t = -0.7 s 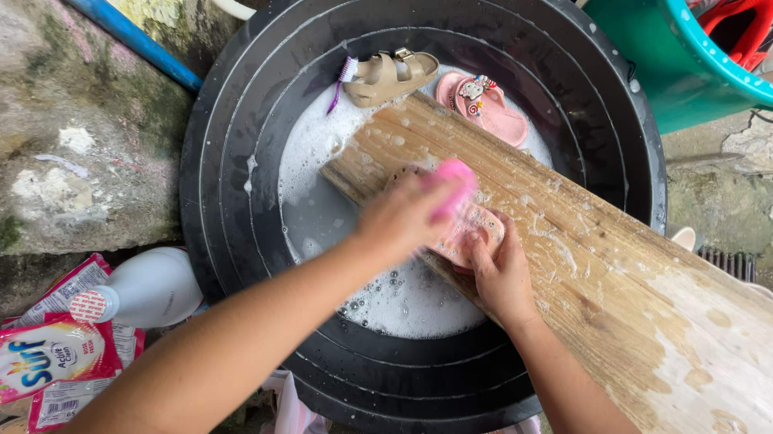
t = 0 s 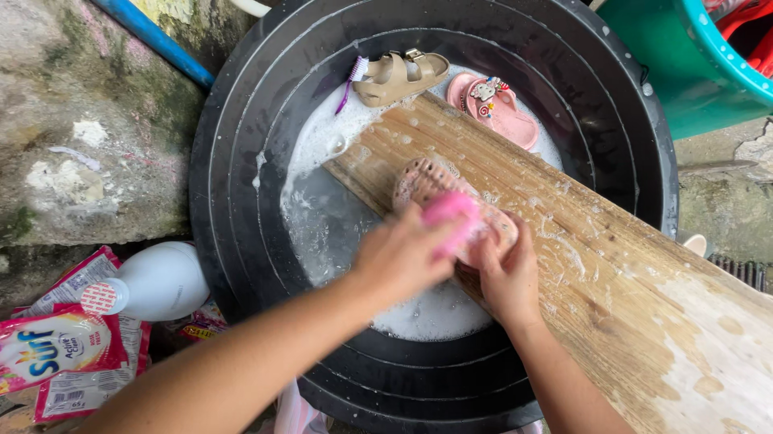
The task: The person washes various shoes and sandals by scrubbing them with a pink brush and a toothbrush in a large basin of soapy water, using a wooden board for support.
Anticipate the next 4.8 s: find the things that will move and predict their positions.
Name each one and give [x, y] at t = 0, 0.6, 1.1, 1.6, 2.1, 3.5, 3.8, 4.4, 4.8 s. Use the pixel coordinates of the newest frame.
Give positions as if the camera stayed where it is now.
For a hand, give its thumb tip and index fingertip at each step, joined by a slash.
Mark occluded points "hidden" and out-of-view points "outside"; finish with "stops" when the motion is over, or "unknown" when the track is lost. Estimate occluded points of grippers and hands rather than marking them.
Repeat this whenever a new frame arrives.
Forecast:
pink scrub brush: [452, 224] [433, 209] [449, 196] [397, 183] [436, 190] [422, 202] [427, 195] [501, 207] [484, 205]
pink sandal with ridged sole: [454, 215] [461, 223] [458, 224] [442, 222] [449, 232] [478, 224] [474, 228] [482, 242] [482, 239]
left hand: [445, 261]/[461, 215] [435, 247]/[442, 205] [450, 230]/[459, 184] [417, 184]/[408, 147] [442, 218]/[464, 162] [438, 231]/[445, 187] [451, 216]/[460, 173] [501, 242]/[513, 201] [484, 240]/[498, 189]
right hand: [484, 233]/[500, 211] [478, 236]/[493, 215] [477, 237]/[490, 214] [466, 249]/[486, 224] [464, 212]/[485, 169] [506, 247]/[497, 226] [502, 246]/[496, 226] [499, 246]/[490, 234] [503, 247]/[493, 233]

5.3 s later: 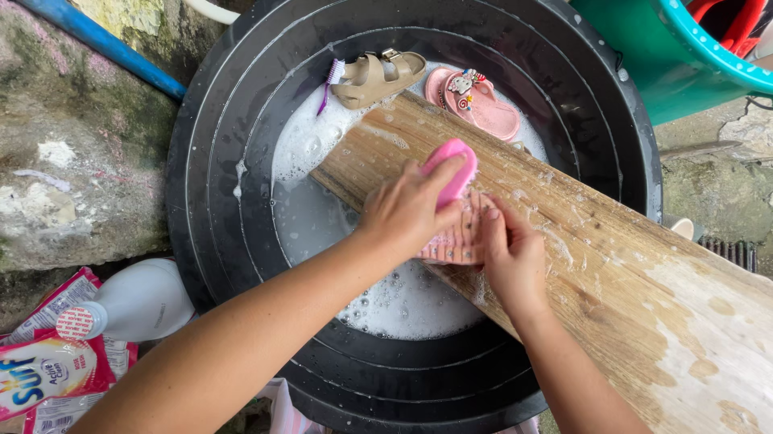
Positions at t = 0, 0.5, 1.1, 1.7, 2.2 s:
pink scrub brush: [449, 178] [458, 208] [394, 230] [451, 236] [411, 191]
pink sandal with ridged sole: [457, 236] [473, 237] [448, 189] [455, 205] [446, 231]
left hand: [462, 215]/[466, 160] [457, 235]/[462, 183] [406, 228]/[388, 195] [433, 267]/[453, 218] [421, 225]/[424, 180]
right hand: [491, 219]/[486, 208] [495, 203]/[483, 194] [439, 232]/[485, 164] [480, 234]/[486, 200] [458, 244]/[466, 211]

